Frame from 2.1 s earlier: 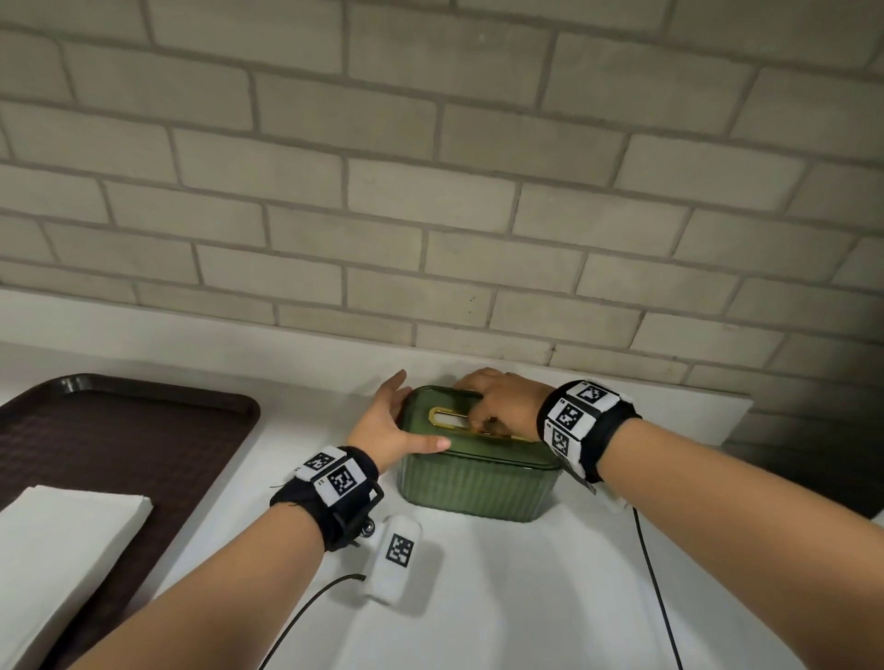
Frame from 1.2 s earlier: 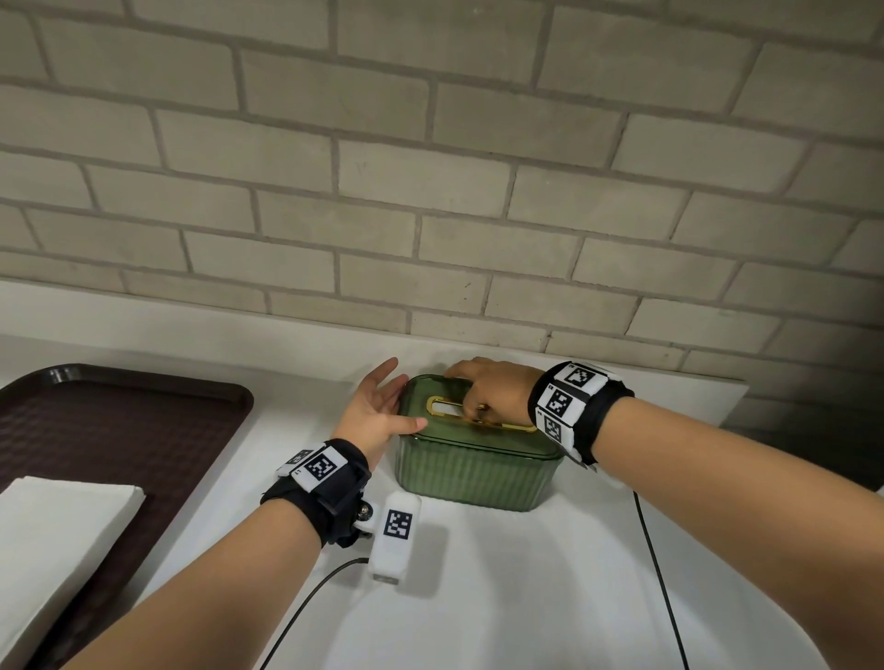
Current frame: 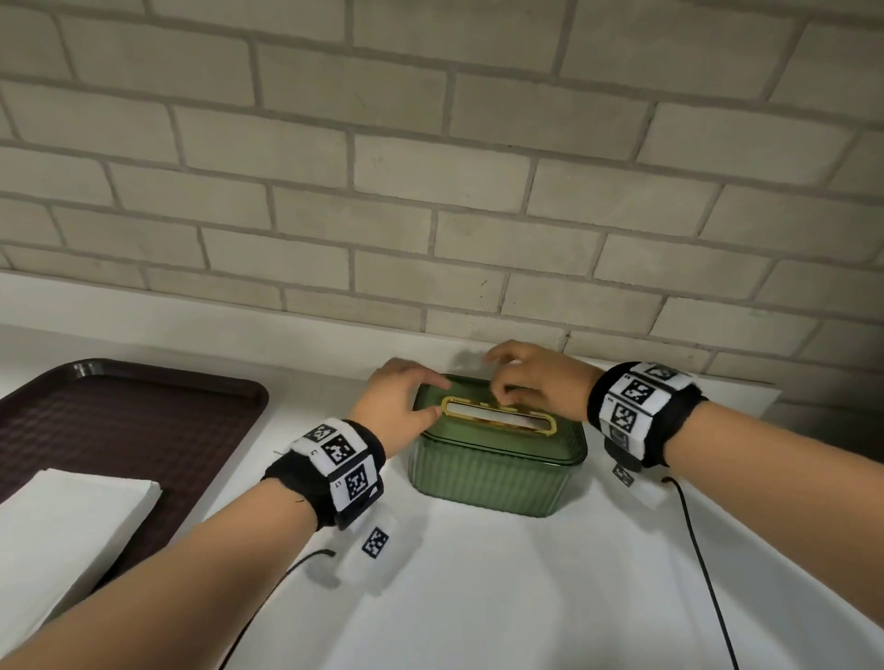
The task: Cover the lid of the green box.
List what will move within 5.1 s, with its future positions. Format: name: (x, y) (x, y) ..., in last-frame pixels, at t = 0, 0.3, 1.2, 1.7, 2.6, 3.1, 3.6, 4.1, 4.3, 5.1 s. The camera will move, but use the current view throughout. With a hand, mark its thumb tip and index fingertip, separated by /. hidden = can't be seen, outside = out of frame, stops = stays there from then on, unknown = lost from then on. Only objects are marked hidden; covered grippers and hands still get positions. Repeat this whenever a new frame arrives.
green ribbed tissue box with lid: (496, 449) (499, 455) (499, 455) (497, 467) (471, 584) (483, 579) (476, 581) (470, 581) (472, 582) (470, 574)
white tissue sheet: (496, 416) (496, 416) (497, 425) (498, 429) (479, 634) (511, 609) (482, 592) (483, 585) (481, 583) (444, 562)
left hand: (438, 406)/(448, 381) (485, 405)/(477, 413) (481, 417)/(481, 417) (486, 447)/(462, 431) (469, 522)/(482, 512) (484, 518)/(494, 515) (456, 517)/(470, 504) (415, 538)/(433, 544) (417, 535)/(431, 546) (439, 504)/(405, 495)
right hand: (503, 397)/(501, 404) (537, 422)/(523, 425) (500, 417)/(468, 371) (510, 437)/(474, 408) (524, 539)/(515, 542) (507, 539)/(508, 526) (498, 542)/(499, 542) (484, 552)/(498, 545) (471, 547)/(479, 543) (470, 530)/(459, 537)

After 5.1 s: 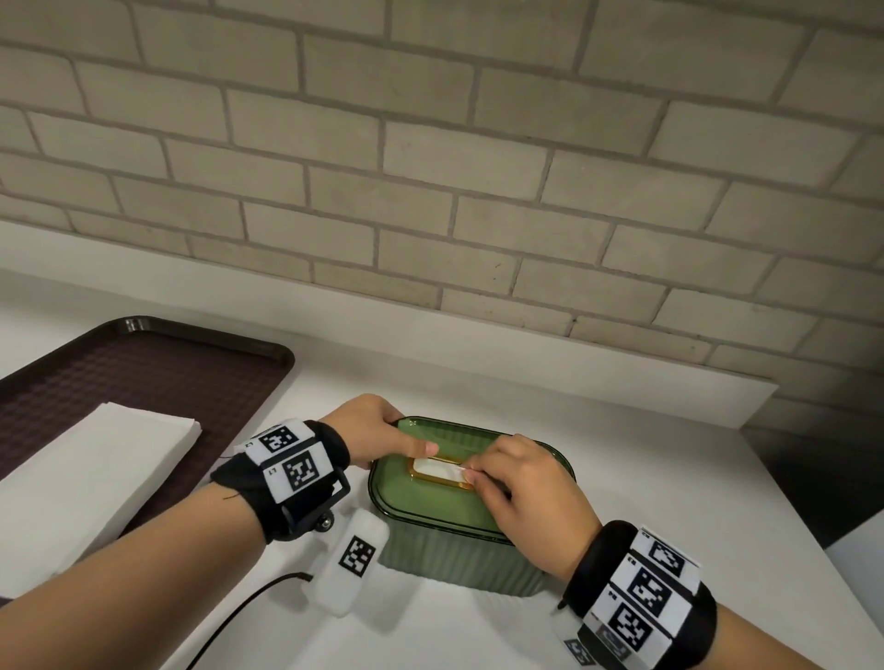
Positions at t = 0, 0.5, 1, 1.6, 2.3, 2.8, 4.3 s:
green ribbed tissue box with lid: (467, 512) (463, 516) (452, 485) (444, 487) (470, 502) stops
white tissue sheet: (445, 471) (423, 467) stops
left hand: (444, 452)/(414, 446) (416, 476)/(401, 441) (407, 543)/(378, 413) (407, 529)/(382, 425) (416, 541)/(402, 435) (417, 542)/(400, 433) (523, 545)/(499, 428)
right hand: (470, 472)/(460, 482) (460, 453)/(466, 465) (433, 455)/(436, 425) (334, 456)/(390, 436) (354, 457)/(412, 447) (357, 462)/(400, 456) (523, 562)/(524, 445)

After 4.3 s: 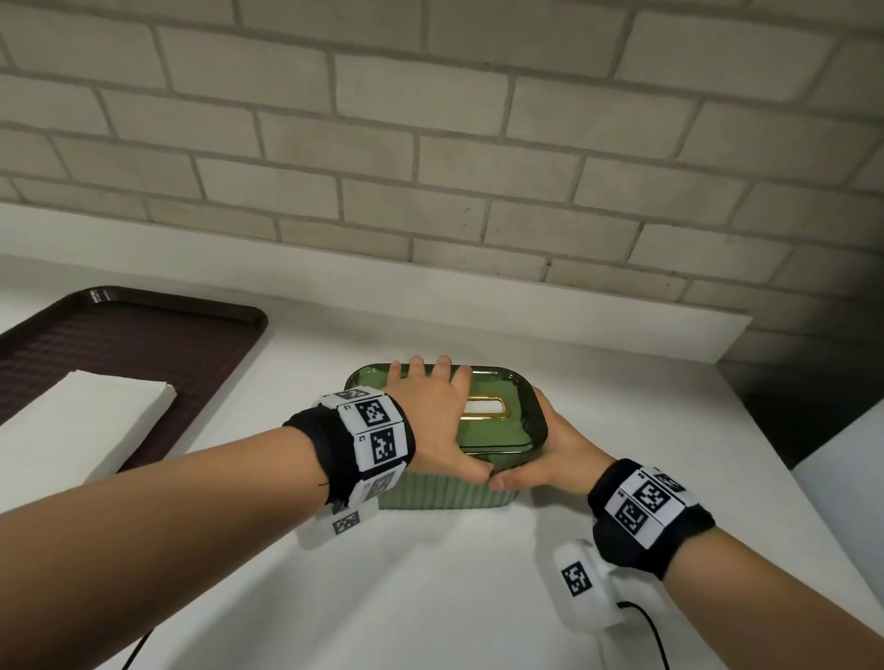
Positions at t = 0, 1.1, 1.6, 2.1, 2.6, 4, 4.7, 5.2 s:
green ribbed tissue box with lid: (446, 441) (427, 448) (430, 448) (428, 449) (429, 451) stops
left hand: (492, 477)/(469, 371) (517, 474)/(515, 407) (503, 474)/(544, 428) (518, 481)/(532, 423) (399, 397)/(363, 406) (397, 415)/(358, 378) (396, 415)/(377, 382) (386, 413)/(362, 371)
right hand: (492, 493)/(495, 387) (488, 487)/(500, 402) (468, 470)/(491, 418) (480, 495)/(489, 427) (477, 512)/(489, 401) (502, 480)/(503, 356) (418, 419)/(382, 416) (398, 422)/(389, 416)

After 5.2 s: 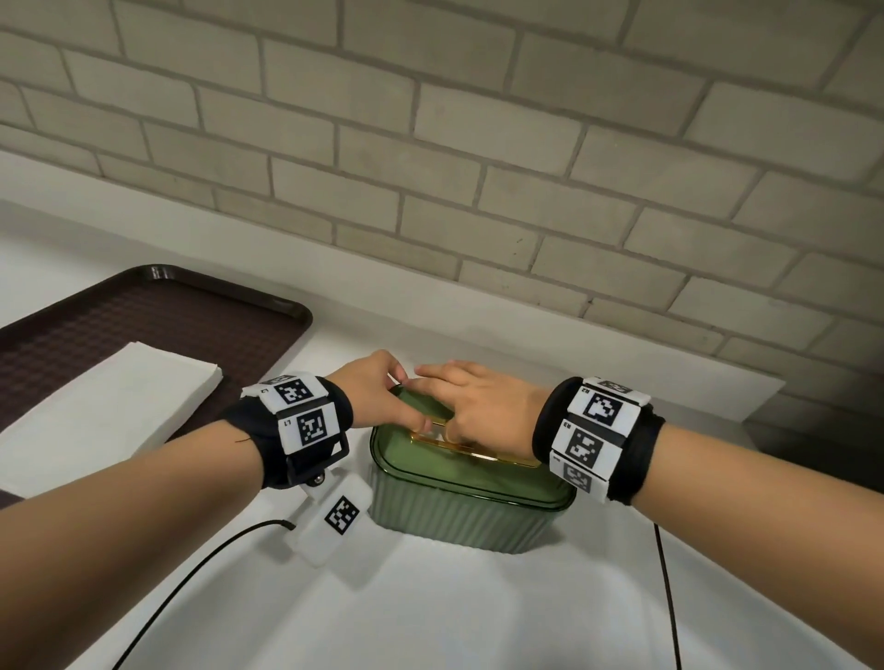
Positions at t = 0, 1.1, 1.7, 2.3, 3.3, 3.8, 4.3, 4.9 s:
white tissue sheet: (437, 432) (438, 436) (454, 438) (453, 444) (475, 445) (487, 445) (465, 443) (469, 445)
left hand: (429, 425)/(408, 381) (436, 425)/(407, 398) (440, 423)/(416, 397) (444, 433)/(413, 390) (467, 431)/(480, 432) (468, 432)/(459, 445) (460, 417)/(466, 419) (447, 431)/(442, 443)
right hand: (439, 436)/(427, 429) (489, 437)/(481, 451) (484, 433)/(471, 426) (494, 456)/(492, 459) (518, 480)/(478, 475) (513, 430)/(490, 419) (474, 437)/(466, 436) (485, 440)/(458, 434)

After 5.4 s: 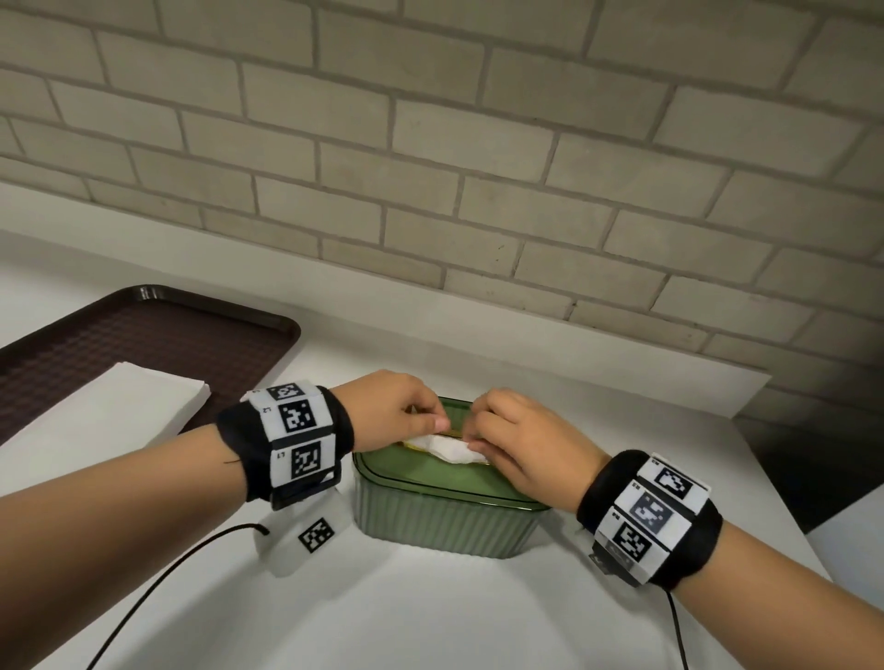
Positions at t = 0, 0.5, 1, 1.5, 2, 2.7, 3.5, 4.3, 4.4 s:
white tissue sheet: (446, 449) (459, 458) (461, 458) (459, 458) (465, 462) (482, 454) stops
left hand: (450, 421)/(451, 430) (455, 455)/(444, 441) (444, 454)/(434, 445) (471, 421)/(462, 441) (469, 446)/(463, 447) (493, 446)/(466, 445) (474, 438)/(466, 436) (492, 425)/(456, 447) (479, 418)/(462, 442)
right hand: (466, 435)/(467, 439) (476, 437)/(473, 370) (468, 441)/(455, 438) (497, 440)/(478, 438) (481, 456)/(476, 437) (502, 532)/(495, 395) (481, 445)/(470, 442) (498, 435)/(495, 433) (498, 437)/(495, 435)

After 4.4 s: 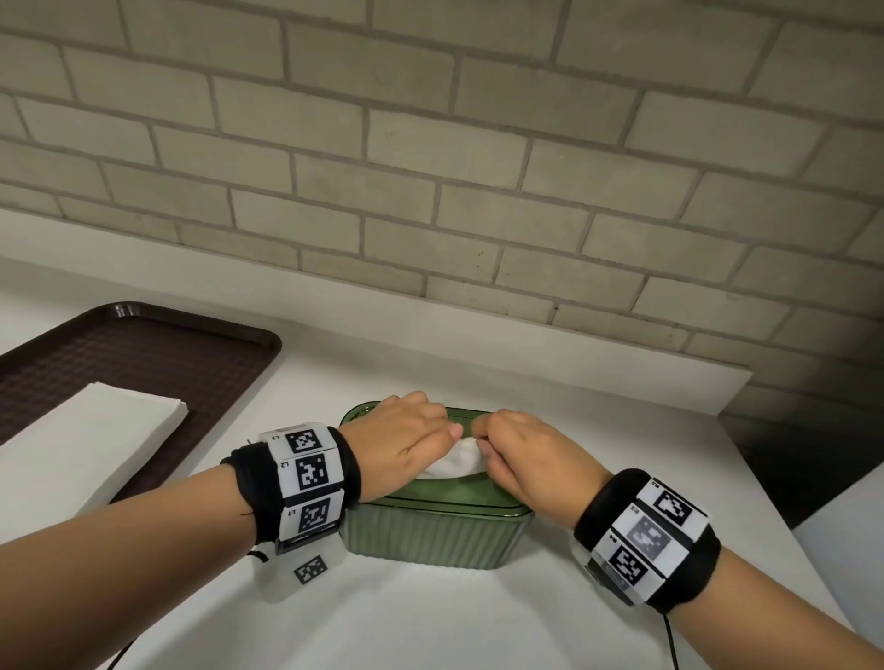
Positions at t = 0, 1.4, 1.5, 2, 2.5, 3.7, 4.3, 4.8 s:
green ribbed tissue box with lid: (434, 493) (434, 493) (434, 493) (434, 493) (434, 493) (438, 498) (435, 495) (449, 410)
white tissue sheet: (456, 460) (455, 455) (450, 452) (448, 448) (442, 436) (439, 441) (440, 433) (453, 362)
left hand: (456, 428)/(442, 453) (426, 437)/(423, 430) (432, 429)/(427, 424) (407, 448)/(382, 432) (392, 435)/(393, 395) (387, 516)/(388, 391) (404, 525)/(415, 445) (433, 387)/(430, 372)
right hand: (478, 446)/(475, 444) (473, 469)/(477, 457) (475, 467)/(485, 454) (494, 454)/(493, 437) (496, 448)/(496, 421) (493, 534)/(495, 420) (469, 532)/(472, 462) (474, 430)/(477, 387)

